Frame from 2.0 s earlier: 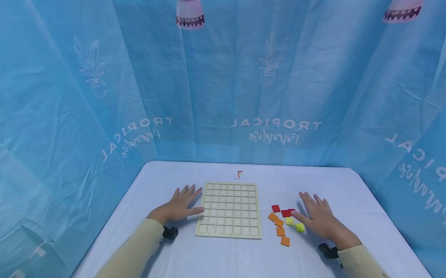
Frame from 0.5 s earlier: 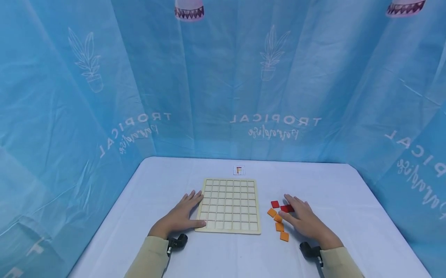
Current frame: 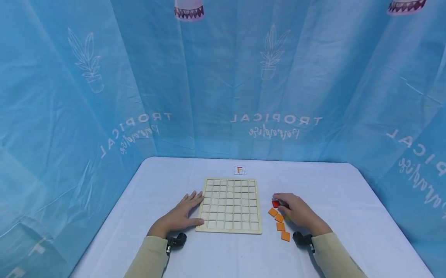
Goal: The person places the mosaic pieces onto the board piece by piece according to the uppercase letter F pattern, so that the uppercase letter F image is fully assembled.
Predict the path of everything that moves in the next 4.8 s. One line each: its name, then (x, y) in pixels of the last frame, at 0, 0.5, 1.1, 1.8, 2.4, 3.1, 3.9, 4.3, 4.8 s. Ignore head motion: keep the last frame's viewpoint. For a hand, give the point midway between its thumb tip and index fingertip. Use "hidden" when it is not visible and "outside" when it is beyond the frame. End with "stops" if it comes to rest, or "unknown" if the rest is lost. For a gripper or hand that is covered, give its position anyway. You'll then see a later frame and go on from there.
red square mosaic tile: (275, 204) (275, 204) (272, 199) (250, 191) (233, 185) (223, 186) stops
right hand: (269, 202) (268, 204) (265, 199) (244, 191) (228, 185) (217, 186) (219, 186) (230, 184) (256, 187)

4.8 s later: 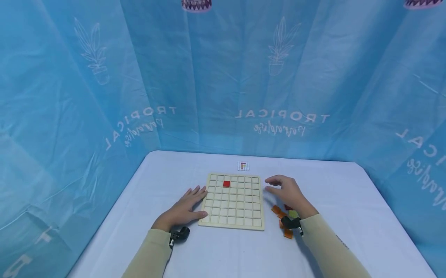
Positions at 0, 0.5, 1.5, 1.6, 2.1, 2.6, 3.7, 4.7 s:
red square mosaic tile: (289, 206) (289, 206) (289, 206) (288, 206) (287, 205) (283, 200) (258, 187) (238, 183)
right hand: (260, 184) (283, 195) (281, 206) (281, 206) (280, 205) (277, 200) (252, 188) (232, 183)

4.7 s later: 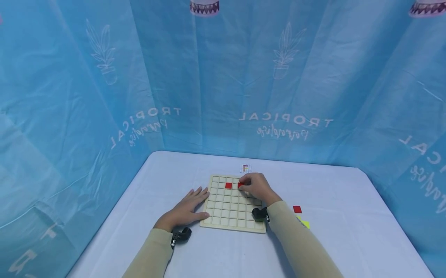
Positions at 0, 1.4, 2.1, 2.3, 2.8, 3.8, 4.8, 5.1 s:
red square mosaic tile: (297, 209) (297, 209) (297, 209) (297, 209) (297, 209) (297, 209) (293, 206) (289, 202)
right hand: (234, 184) (230, 185) (263, 179) (273, 182) (287, 192) (292, 206) (286, 206) (283, 201)

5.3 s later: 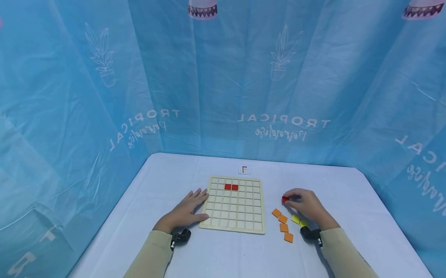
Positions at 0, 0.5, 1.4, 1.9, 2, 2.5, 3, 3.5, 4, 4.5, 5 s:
red square mosaic tile: (284, 199) (278, 189) (267, 187) (262, 185) (261, 184) (254, 183) (244, 184) (242, 186) stops
right hand: (278, 199) (271, 190) (261, 187) (256, 185) (255, 184) (247, 183) (238, 185) (236, 186) stops

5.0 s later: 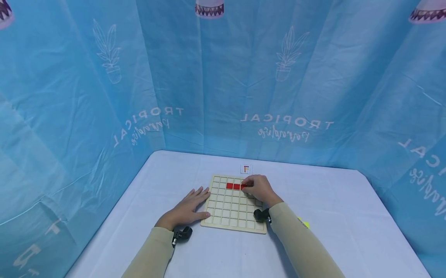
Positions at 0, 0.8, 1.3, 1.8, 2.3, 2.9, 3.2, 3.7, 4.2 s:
orange square mosaic tile: (277, 213) (277, 213) (277, 213) (277, 213) (277, 213) (277, 213) (278, 212) (278, 211) (275, 204)
right hand: (237, 186) (252, 180) (271, 186) (281, 197) (278, 205) (270, 211) (270, 211) (270, 209) (267, 202)

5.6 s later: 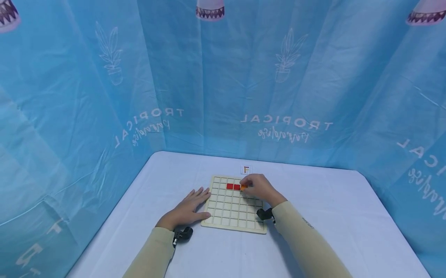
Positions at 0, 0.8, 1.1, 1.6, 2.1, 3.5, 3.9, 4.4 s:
orange square mosaic tile: (244, 188) (228, 192) stops
right hand: (237, 187) (221, 191) (222, 191) (223, 192) (240, 190) (278, 214) stops

